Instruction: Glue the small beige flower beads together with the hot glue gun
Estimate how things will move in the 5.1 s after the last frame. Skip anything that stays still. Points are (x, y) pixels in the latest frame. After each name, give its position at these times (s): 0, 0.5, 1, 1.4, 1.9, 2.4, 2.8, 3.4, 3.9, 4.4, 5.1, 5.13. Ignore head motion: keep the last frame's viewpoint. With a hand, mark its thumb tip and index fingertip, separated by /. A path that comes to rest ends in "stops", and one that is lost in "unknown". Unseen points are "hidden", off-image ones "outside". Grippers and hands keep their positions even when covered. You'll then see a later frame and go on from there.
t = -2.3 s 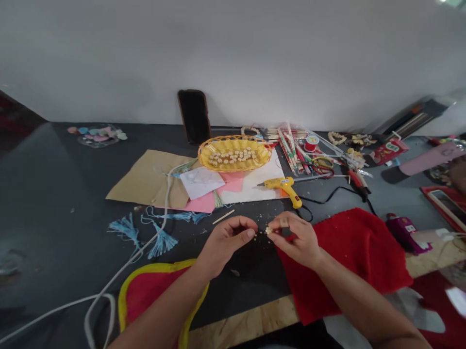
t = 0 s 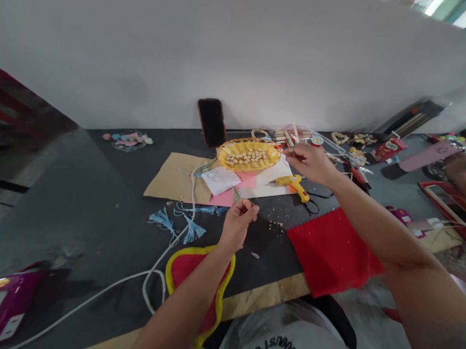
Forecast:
small beige flower bead piece: hidden hidden hidden hidden (285, 220) (285, 223) (282, 221) (285, 225) (273, 217) (262, 209) stops
left hand: (260, 208)/(249, 212) (263, 208)/(262, 205) (268, 232)/(271, 225) (270, 227)/(270, 229) (290, 220)/(284, 222) (284, 224)/(284, 225) (281, 220)/(280, 222) (287, 225)/(286, 228) (270, 212)/(269, 215) (261, 206)/(258, 205) stops
right hand: (288, 158)/(284, 157) (288, 226)/(283, 226) (284, 219)/(279, 220) (285, 220)/(280, 221) (289, 224)/(286, 222) (290, 223)/(291, 227) (292, 221)/(296, 228) (289, 226)/(287, 228) (294, 225)/(304, 233) (289, 215)/(277, 209) (293, 219)/(278, 219) (294, 220)/(279, 220)

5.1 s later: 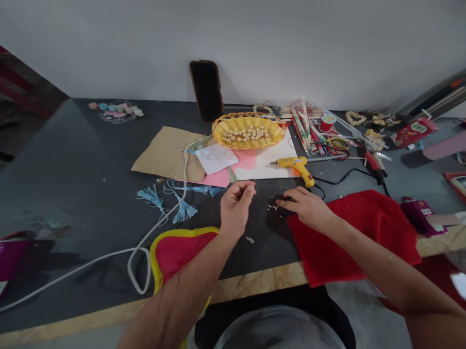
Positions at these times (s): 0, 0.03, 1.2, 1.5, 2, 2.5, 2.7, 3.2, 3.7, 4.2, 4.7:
yellow hot glue gun: (298, 166) (298, 166) (298, 166) (298, 166) (298, 166) (298, 166) (298, 166) (298, 166) (298, 166) (296, 165) (323, 149)
small beige flower bead piece: (254, 188) (255, 188) (263, 193) (265, 194) (274, 206) (278, 203) (279, 204) (278, 203) (279, 207) (266, 193) (266, 195)
left hand: (254, 185)/(254, 185) (255, 186)/(255, 185) (251, 182)/(255, 188) (265, 193)/(262, 198) (272, 204)/(275, 205) (274, 204)/(277, 206) (280, 205)/(280, 210) (278, 204)/(279, 208) (282, 208)/(280, 210) (267, 191)/(267, 195) (267, 192)/(266, 196)
right hand: (294, 203)/(277, 203) (295, 205)/(278, 204) (294, 193)/(294, 202) (290, 198)/(291, 204) (277, 204)/(277, 203) (285, 205)/(282, 208) (285, 203)/(281, 207) (288, 203)/(281, 197) (283, 208)/(278, 208) (302, 180)/(302, 171) (326, 168)/(333, 156)

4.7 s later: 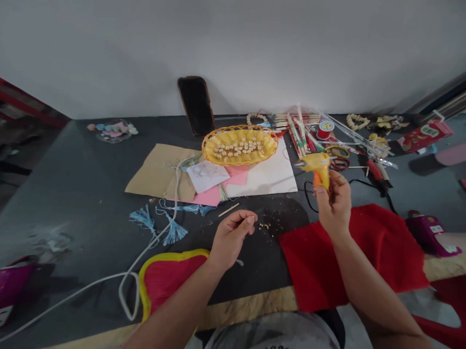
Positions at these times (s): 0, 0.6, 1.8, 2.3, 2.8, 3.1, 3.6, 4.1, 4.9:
yellow hot glue gun: (317, 165) (313, 182) (284, 216) (283, 217) (284, 216) (283, 216) (283, 217) (283, 215) (297, 184)
small beige flower bead piece: (254, 219) (252, 220) (244, 213) stops
left hand: (254, 218)/(255, 219) (254, 220)/(256, 220) (242, 212)/(245, 214) stops
right hand: (319, 188)/(328, 174) (302, 201)/(305, 195) (288, 231)/(279, 234) (288, 230)/(281, 235) (287, 230)/(281, 235) (287, 230)/(281, 235) (286, 230)/(281, 236) (289, 229)/(282, 234) (306, 190)/(306, 181)

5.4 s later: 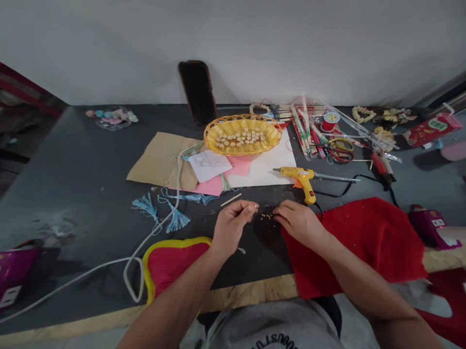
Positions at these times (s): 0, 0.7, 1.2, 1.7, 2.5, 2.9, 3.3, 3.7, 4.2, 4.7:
small beige flower bead piece: (256, 207) (265, 215) (265, 217) (266, 218) (268, 219) (268, 219) (269, 220) (269, 219) (269, 217) (262, 213)
left hand: (255, 206)/(257, 207) (266, 214)/(266, 220) (267, 216)/(266, 225) (268, 216)/(266, 224) (269, 220)/(267, 225) (268, 220)/(267, 225) (268, 220)/(268, 223) (269, 220)/(267, 225) (268, 219)/(267, 222) (261, 215)/(262, 216)

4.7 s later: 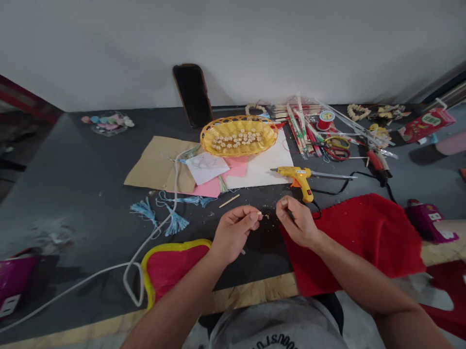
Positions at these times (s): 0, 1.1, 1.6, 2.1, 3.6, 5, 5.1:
small beige flower bead piece: (259, 213) (246, 202) (248, 204) (262, 215) (265, 219) stops
left hand: (259, 215)/(259, 216) (248, 203)/(247, 205) (249, 205)/(249, 207) (261, 215)/(262, 218) (264, 220)/(265, 224) stops
right hand: (279, 209)/(279, 216) (267, 216)/(265, 219) (262, 217)/(262, 220) (269, 220)/(268, 222) stops

